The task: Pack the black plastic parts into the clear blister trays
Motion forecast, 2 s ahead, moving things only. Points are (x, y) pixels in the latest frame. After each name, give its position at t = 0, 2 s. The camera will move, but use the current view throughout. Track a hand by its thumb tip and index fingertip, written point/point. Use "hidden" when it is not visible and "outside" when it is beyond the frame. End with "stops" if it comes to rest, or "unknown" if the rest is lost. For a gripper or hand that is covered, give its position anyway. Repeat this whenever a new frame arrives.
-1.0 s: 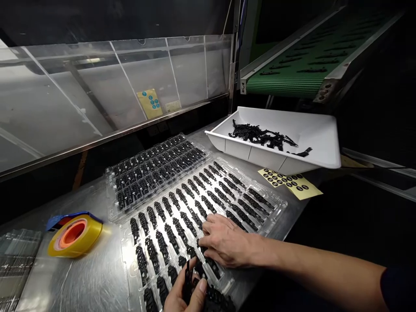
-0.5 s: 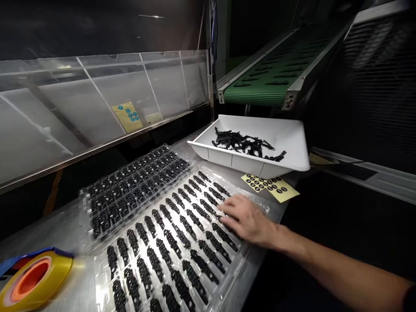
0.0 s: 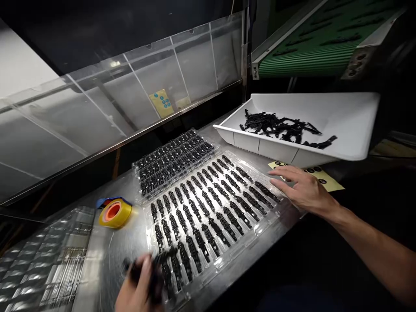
left hand: (160, 230)/(165, 230) (179, 220)/(175, 209)
right hand: (275, 180)/(270, 175) (223, 187)/(218, 182)

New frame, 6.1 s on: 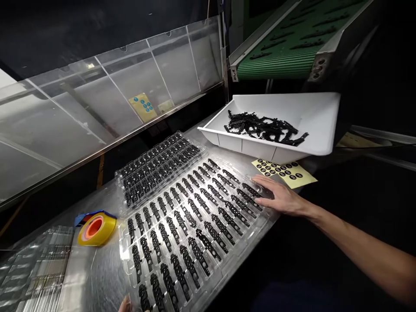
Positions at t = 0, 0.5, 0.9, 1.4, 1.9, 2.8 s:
clear blister tray filled with black parts: (192, 230) (196, 219) stops
right hand: (254, 200)/(251, 179) (251, 193)/(249, 178) (251, 192)/(250, 178) (200, 213)/(200, 210) (194, 229)/(199, 221) (181, 211)/(182, 205)

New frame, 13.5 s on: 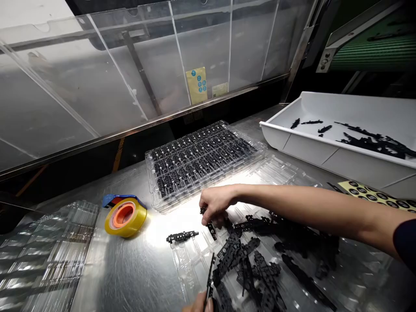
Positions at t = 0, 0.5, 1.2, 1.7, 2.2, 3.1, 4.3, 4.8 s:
black perforated plastic strip: (182, 236) (182, 236) (185, 237) (189, 238) (188, 225) stops
black perforated plastic strip: (209, 224) (207, 225) (201, 234) (198, 233) (195, 232) (201, 218) stops
right hand: (202, 228)/(206, 220) (199, 226)/(201, 216) (194, 234)/(207, 225) (194, 235)/(195, 227) (196, 239)/(194, 230) (228, 211)/(218, 213) (245, 224)/(239, 229) (240, 199)/(234, 190)

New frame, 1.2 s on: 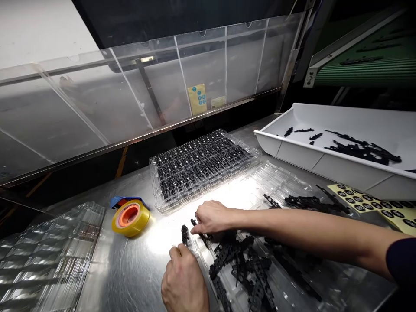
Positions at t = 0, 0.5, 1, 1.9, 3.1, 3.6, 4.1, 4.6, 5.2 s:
black perforated plastic strip: (185, 236) (189, 238) (191, 224) stops
black perforated plastic strip: (201, 234) (198, 233) (195, 232) (203, 216) stops
black perforated plastic strip: hidden hidden (184, 266) hidden hidden hidden hidden (220, 210) (220, 210)
black perforated plastic strip: hidden hidden hidden hidden hidden (224, 205) (226, 203) (234, 202) (250, 198)
black perforated plastic strip: hidden hidden hidden hidden hidden hidden hidden (258, 207) (264, 184)
left hand: (180, 258)/(186, 256) (180, 253)/(188, 239) (172, 259)/(175, 249) (203, 240)/(201, 233) (206, 209)/(202, 217) (222, 207)/(216, 201) (220, 202)/(221, 196) (229, 197)/(226, 190) (260, 211)/(247, 202)
right hand: (193, 232)/(206, 224) (194, 233)/(195, 226) (195, 237)/(194, 228) (224, 209)/(215, 211) (241, 223)/(235, 227) (236, 200)/(231, 192) (242, 207)/(240, 205) (267, 212)/(265, 212) (268, 190)/(265, 191)

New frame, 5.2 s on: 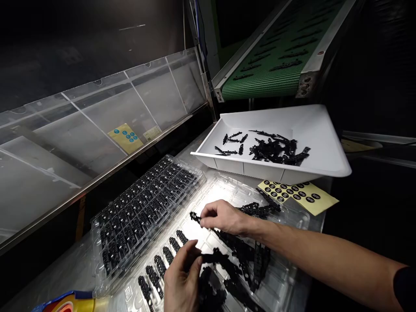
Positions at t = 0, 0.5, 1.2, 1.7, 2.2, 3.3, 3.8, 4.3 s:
black perforated plastic strip: (198, 219) (190, 216) (193, 221) (195, 226) stops
black perforated plastic strip: (207, 257) (186, 249) (182, 230) (195, 207) (201, 220) stops
black perforated plastic strip: hidden hidden hidden hidden hidden (226, 228) (203, 202) (206, 211)
black perforated plastic strip: hidden hidden hidden hidden hidden (212, 241) (200, 248) hidden
left hand: (198, 254)/(193, 241) (179, 244)/(177, 241) (175, 226)/(172, 220) (179, 222)/(174, 227) (185, 231)/(183, 226) (222, 238)/(216, 240) (209, 251)/(200, 247) unknown
right hand: (202, 226)/(202, 225) (193, 231)/(199, 228) (190, 235)/(187, 233) (202, 209)/(201, 212) (205, 234)/(205, 225) (237, 239)/(234, 236) (204, 196)/(199, 195) (200, 210)/(199, 208)

